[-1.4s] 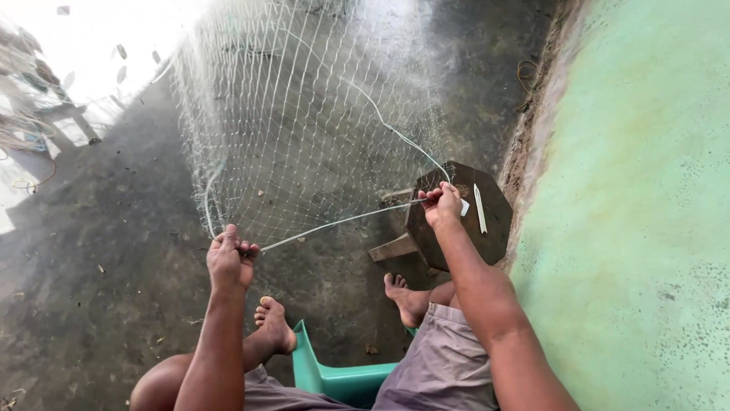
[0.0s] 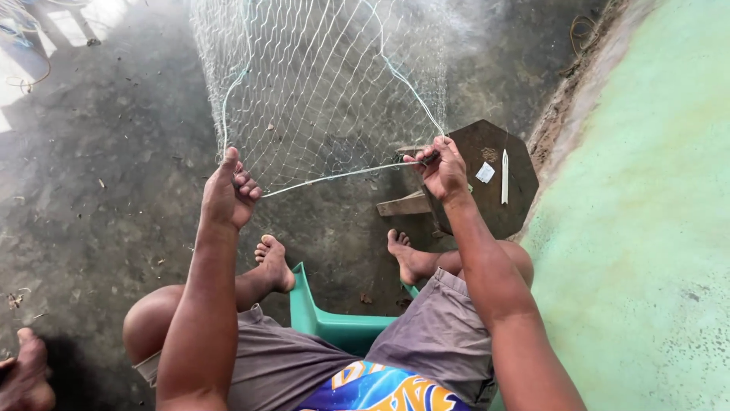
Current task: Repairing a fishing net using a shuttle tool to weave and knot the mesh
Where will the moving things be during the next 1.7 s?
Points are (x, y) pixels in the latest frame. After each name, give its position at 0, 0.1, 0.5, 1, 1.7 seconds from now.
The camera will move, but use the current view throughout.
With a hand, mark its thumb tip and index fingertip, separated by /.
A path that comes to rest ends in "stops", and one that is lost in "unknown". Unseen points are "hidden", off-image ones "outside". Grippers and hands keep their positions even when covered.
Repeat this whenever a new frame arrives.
white mesh fishing net: (325, 91) (329, 94) (331, 101) (359, 142) (345, 158)
left hand: (229, 147)/(235, 171) (253, 157)/(250, 164) (260, 171)/(261, 175) (336, 238)/(331, 232) (309, 229)/(313, 228)
right hand: (437, 136)/(438, 141) (437, 138)/(438, 142) (438, 151)/(430, 159) (432, 182)/(425, 188) (428, 192)/(422, 197)

